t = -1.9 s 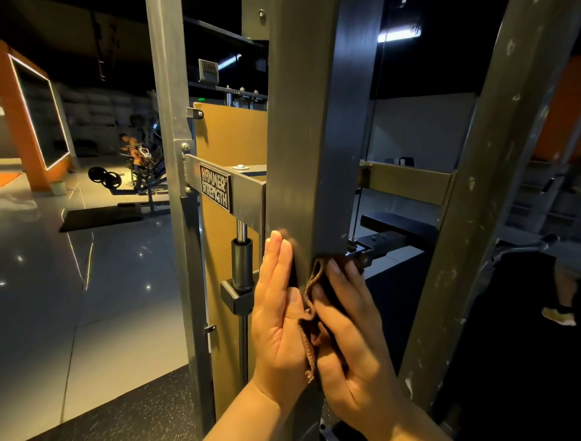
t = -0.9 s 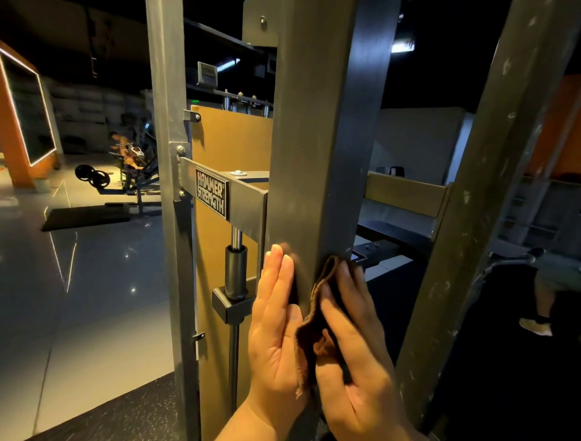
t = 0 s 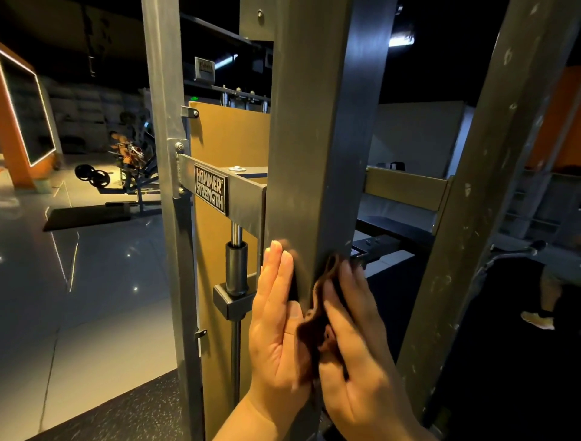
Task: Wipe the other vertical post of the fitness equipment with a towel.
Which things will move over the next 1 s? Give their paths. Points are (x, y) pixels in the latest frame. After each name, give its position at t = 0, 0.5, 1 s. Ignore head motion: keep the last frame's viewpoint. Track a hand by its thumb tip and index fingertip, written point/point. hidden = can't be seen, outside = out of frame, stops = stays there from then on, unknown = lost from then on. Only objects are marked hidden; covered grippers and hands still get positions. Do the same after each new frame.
brown towel: (320, 314) (330, 315) (332, 315)
right hand: (320, 332)/(330, 274) (330, 329)/(340, 262) (334, 328)/(342, 261)

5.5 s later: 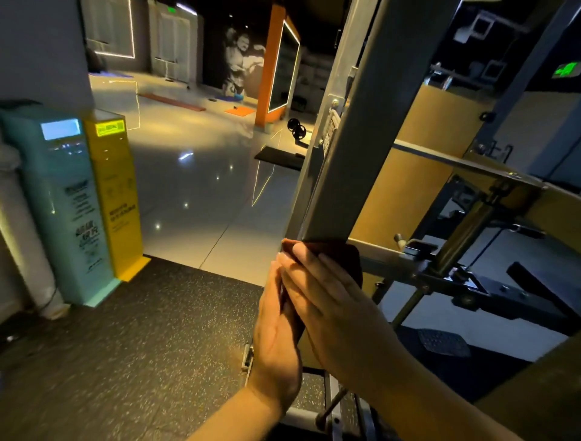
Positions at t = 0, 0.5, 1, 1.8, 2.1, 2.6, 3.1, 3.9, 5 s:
brown towel: hidden hidden (304, 315) (280, 320) (295, 285) (299, 293) (298, 296) (294, 325) (321, 309)

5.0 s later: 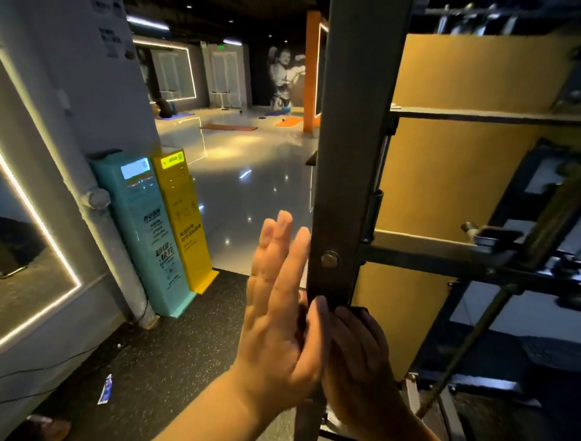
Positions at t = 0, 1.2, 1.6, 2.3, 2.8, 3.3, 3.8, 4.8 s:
brown towel: (345, 320) (308, 314) (306, 324) (326, 324) (330, 326) (318, 333) (319, 319) (323, 366)
left hand: (319, 289)/(307, 228) (341, 269)/(382, 248) (339, 266)/(381, 251) (336, 284)/(378, 267) (333, 283)/(378, 265) (332, 298)/(378, 273) (333, 292)/(375, 277) (324, 331)/(366, 326)
right hand: (317, 331)/(328, 301) (304, 314)/(339, 290) (304, 329)/(335, 309) (327, 314)/(359, 316) (333, 323)/(354, 320) (323, 328)/(341, 325) (311, 314)/(345, 316) (327, 357)/(352, 356)

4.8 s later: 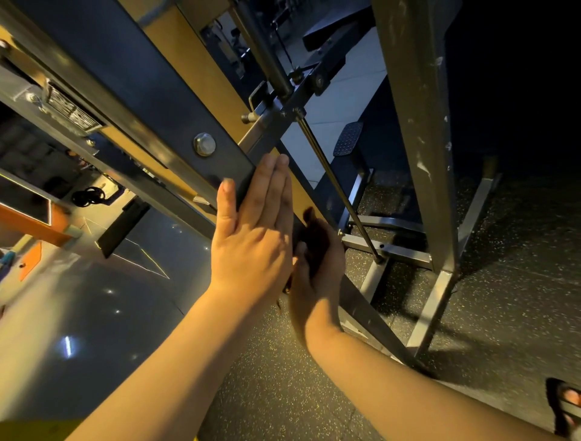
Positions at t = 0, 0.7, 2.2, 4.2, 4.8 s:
brown towel: (311, 246) (315, 274) (327, 279) (328, 265) (337, 276)
left hand: (281, 223)/(287, 171) (280, 220)/(289, 174) (300, 231)/(299, 190) (332, 260)/(307, 266) (350, 260)/(314, 280)
right hand: (305, 238)/(309, 215) (319, 278)/(328, 248) (336, 298)/(312, 259) (300, 245)/(275, 243) (313, 258)/(290, 243)

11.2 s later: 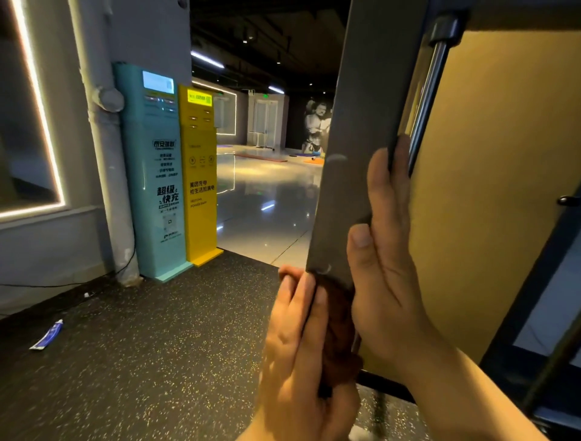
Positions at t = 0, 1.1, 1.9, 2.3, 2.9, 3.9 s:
brown towel: (333, 323) (344, 285) (351, 229) (346, 257) (322, 265) (306, 166)
left hand: (342, 354)/(313, 282) (357, 312)/(333, 246) (361, 252)/(329, 182) (363, 293)/(332, 212) (332, 249)/(280, 197) (299, 218)/(317, 208)
right hand: (357, 196)/(383, 118) (370, 168)/(407, 93) (399, 164)/(404, 93) (375, 180)/(403, 89) (320, 251)/(308, 222) (322, 172)/(306, 127)

